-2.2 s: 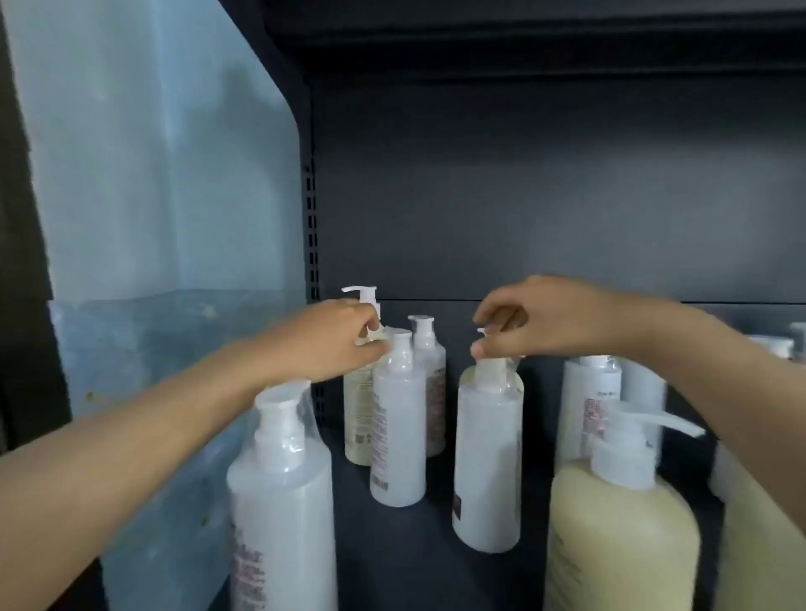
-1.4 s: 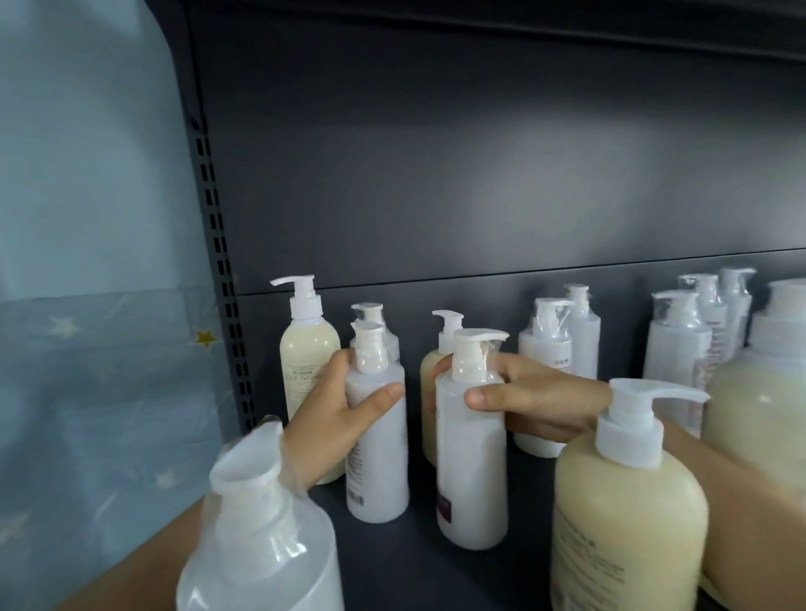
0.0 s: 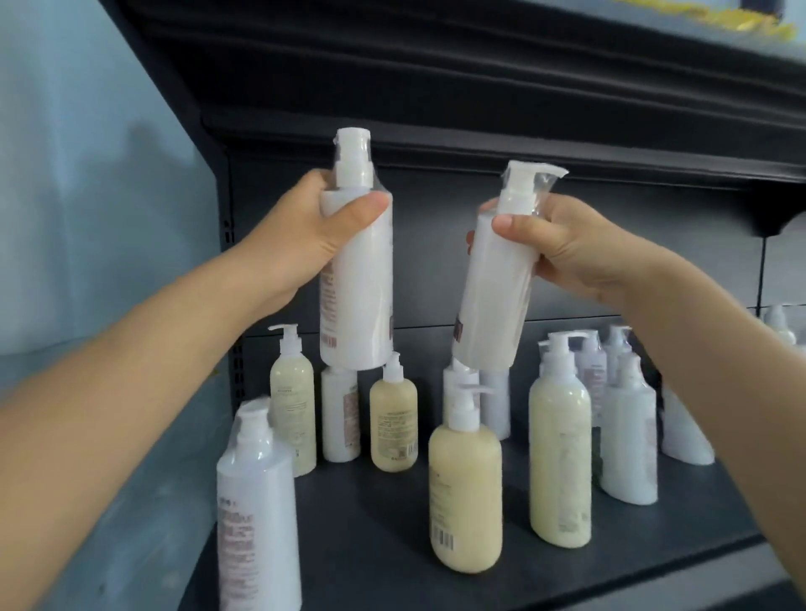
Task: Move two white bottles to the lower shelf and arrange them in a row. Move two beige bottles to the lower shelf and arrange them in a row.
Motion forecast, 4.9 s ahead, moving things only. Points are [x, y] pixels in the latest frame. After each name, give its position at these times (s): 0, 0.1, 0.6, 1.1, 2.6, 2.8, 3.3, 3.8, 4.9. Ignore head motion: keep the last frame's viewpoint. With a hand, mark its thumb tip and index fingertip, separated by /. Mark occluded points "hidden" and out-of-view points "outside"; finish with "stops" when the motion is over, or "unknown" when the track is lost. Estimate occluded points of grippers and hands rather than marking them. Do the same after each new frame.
white pump bottle: [356, 265] [400, 283] outside outside [703, 432] [703, 419] [703, 419] [703, 419] hidden
white pump bottle: [497, 277] [559, 291] outside outside outside outside outside hidden hidden
left hand: [389, 192]/[374, 185] [452, 204]/[421, 194] outside outside/[777, 382] [707, 396]/[671, 416] [772, 432]/[746, 448] outside outside [786, 310]/[763, 317]
right hand: [482, 227]/[472, 218] [540, 226]/[519, 222] outside outside [744, 424]/[732, 404] outside outside outside outside

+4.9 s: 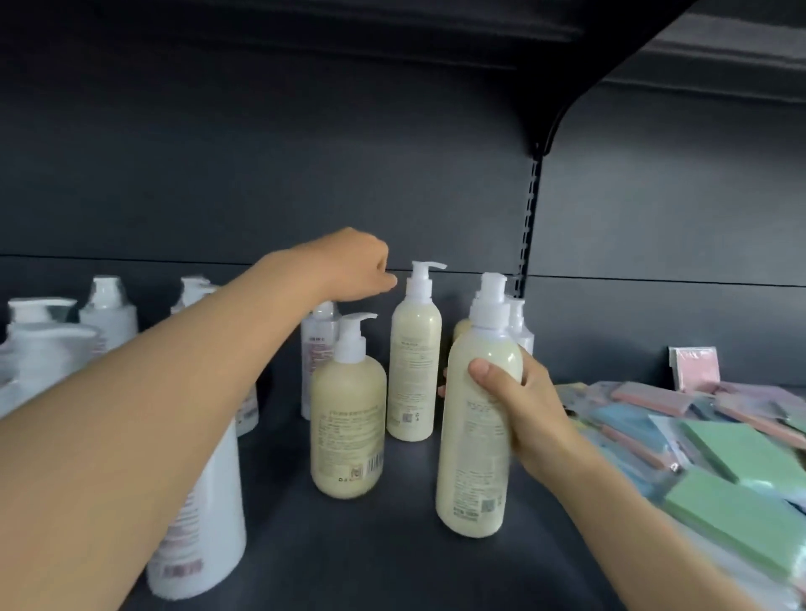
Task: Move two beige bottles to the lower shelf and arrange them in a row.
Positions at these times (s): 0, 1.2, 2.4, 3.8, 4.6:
tall beige pump bottle: [414, 359] [422, 364] hidden hidden outside
tall beige pump bottle: [479, 422] [547, 389] hidden outside outside
left hand: [392, 272]/[367, 281] [448, 310]/[403, 305] unknown
right hand: [468, 373]/[454, 343] [531, 318]/[525, 322] unknown

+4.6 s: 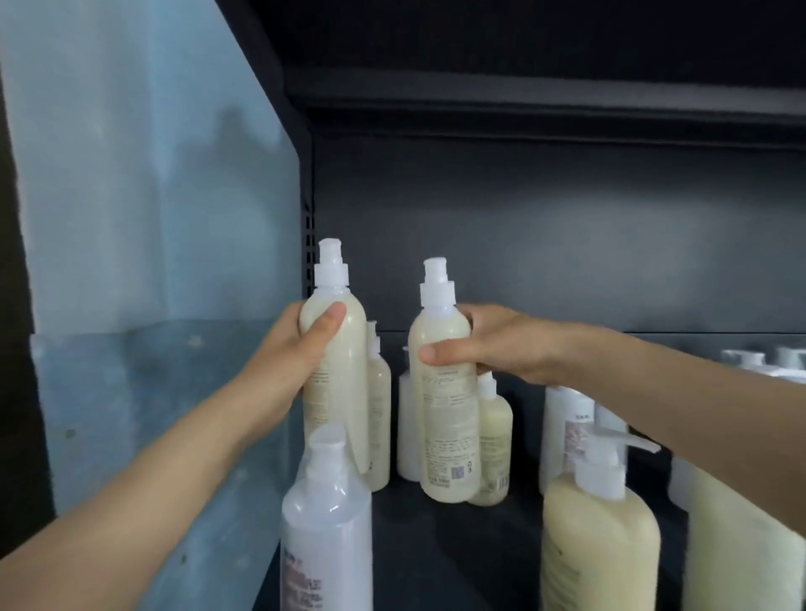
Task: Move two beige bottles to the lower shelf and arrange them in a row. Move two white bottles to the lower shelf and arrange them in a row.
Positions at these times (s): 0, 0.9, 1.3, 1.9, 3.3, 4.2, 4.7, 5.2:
tall beige pump bottle: [335, 372] [358, 436] stops
tall beige pump bottle: [445, 393] [508, 452] [510, 449] [511, 440] stops
white pump bottle: [326, 542] [326, 542] [326, 542] [326, 542] [256, 423] [271, 411] [279, 430] outside
white pump bottle: [408, 422] [408, 422] [408, 422] [408, 422] [408, 422] [418, 429] [415, 452] outside
left hand: [337, 298]/[345, 308] [378, 397]/[355, 375] [382, 402]/[344, 372] [316, 359]/[313, 362] [285, 365]/[281, 344] [284, 359]/[294, 340] [313, 361]/[296, 342] [556, 592]/[494, 465]
right hand: [414, 356]/[416, 341] [493, 428]/[494, 404] [492, 428]/[493, 404] [515, 398]/[534, 389] [411, 380]/[435, 379] [400, 372]/[422, 378] [400, 375]/[425, 389] [731, 547]/[703, 497]

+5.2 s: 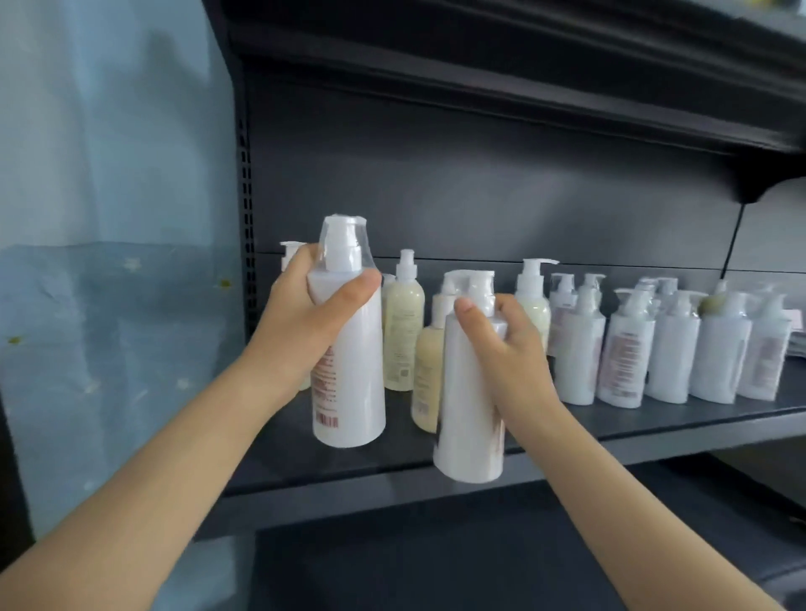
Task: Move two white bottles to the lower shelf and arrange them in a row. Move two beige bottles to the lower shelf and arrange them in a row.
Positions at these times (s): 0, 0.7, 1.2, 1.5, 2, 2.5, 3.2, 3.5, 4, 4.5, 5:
white pump bottle: [346, 346] [673, 380] [632, 338] [625, 355] [608, 364] [593, 358] [612, 358] [612, 358] [612, 358] hidden hidden
white pump bottle: [472, 388] [793, 428] [715, 348] [688, 358] [686, 361] [671, 354] [686, 354] [686, 354] [686, 354] hidden hidden
left hand: [379, 279]/[365, 256] [723, 318]/[698, 296] [671, 297]/[637, 277] [661, 315]/[627, 295] [635, 325]/[591, 303] [615, 323]/[575, 304] [620, 344]/[588, 332] [625, 356]/[587, 355] [608, 383]/[548, 372] [409, 303]/[364, 283] [345, 286]/[328, 274]
right hand: [464, 299]/[470, 297] [790, 340]/[776, 335] [711, 300]/[706, 304] [673, 317]/[670, 311] [656, 336]/[657, 311] [641, 328]/[648, 304] [661, 351]/[670, 346] [708, 359]/[701, 348] [693, 377]/[659, 353] [540, 302]/[525, 281] [451, 315]/[455, 286]

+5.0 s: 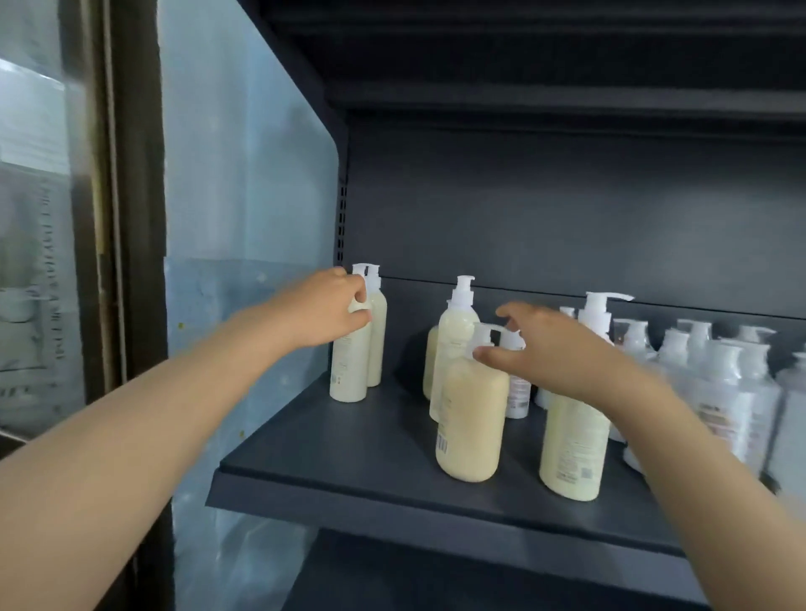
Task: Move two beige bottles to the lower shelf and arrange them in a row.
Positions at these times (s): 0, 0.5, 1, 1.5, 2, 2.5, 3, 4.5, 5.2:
short beige pump bottle: [432, 359] [432, 359] [432, 359] [448, 364] [428, 363] [407, 371] [384, 379] outside outside
short beige pump bottle: [472, 413] [470, 415] [453, 413] [452, 405] [458, 403] [460, 404] [479, 442] outside outside
left hand: [373, 305]/[366, 293] [414, 301]/[413, 300] [437, 298]/[437, 300] [446, 323]/[448, 330] [436, 331]/[421, 329] [417, 339]/[401, 331] [390, 337]/[396, 335] outside outside
right hand: [471, 346]/[494, 316] [448, 352]/[465, 343] [437, 353]/[445, 346] [434, 347]/[442, 341] [432, 342]/[451, 342] [434, 342]/[446, 341] [457, 353]/[453, 364] outside outside

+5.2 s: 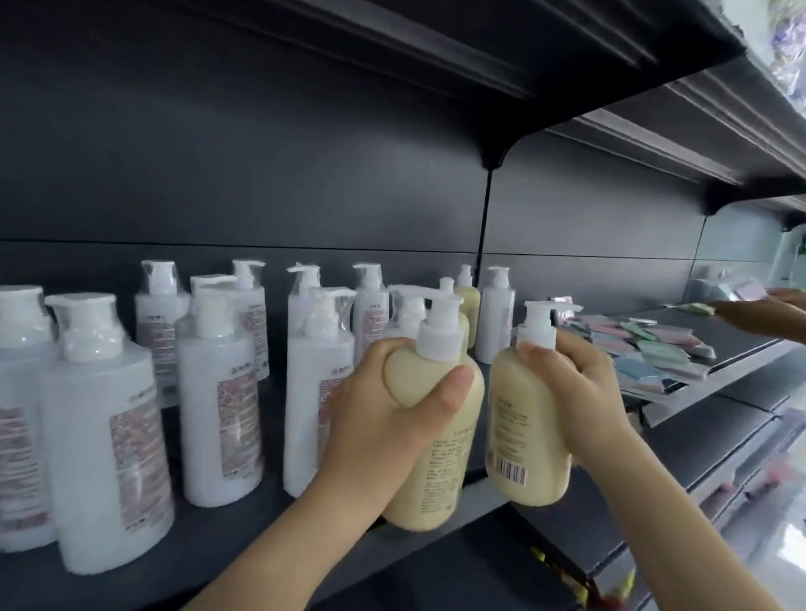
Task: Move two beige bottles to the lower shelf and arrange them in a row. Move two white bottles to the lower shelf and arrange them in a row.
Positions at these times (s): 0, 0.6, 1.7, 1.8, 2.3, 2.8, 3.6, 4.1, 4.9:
short beige pump bottle: [428, 426] [515, 362] [478, 350] stops
short beige pump bottle: [529, 416] [499, 340] [433, 321] [432, 322] [431, 315] stops
white pump bottle: [369, 315] [369, 315] [369, 315] [369, 315] [369, 315] [369, 315] [369, 315] [374, 324] [401, 240]
white pump bottle: [495, 317] [495, 317] [495, 317] [495, 317] [495, 317] [495, 317] [510, 316] [503, 299] [545, 289]
left hand: [471, 384]/[443, 351] [530, 318]/[510, 317] [499, 312]/[458, 330] [500, 312]/[457, 332] [493, 282]/[464, 291] [429, 253]/[406, 254] [389, 254]/[366, 251] [382, 283]/[356, 284] [418, 171]/[387, 177]
right hand: [521, 344]/[513, 361] [505, 290]/[517, 303] [438, 287]/[432, 291] [438, 289]/[437, 294] [480, 286]/[480, 286] [510, 290]/[517, 283] [501, 273]/[509, 272] [489, 257]/[496, 257] [527, 233]/[535, 230]

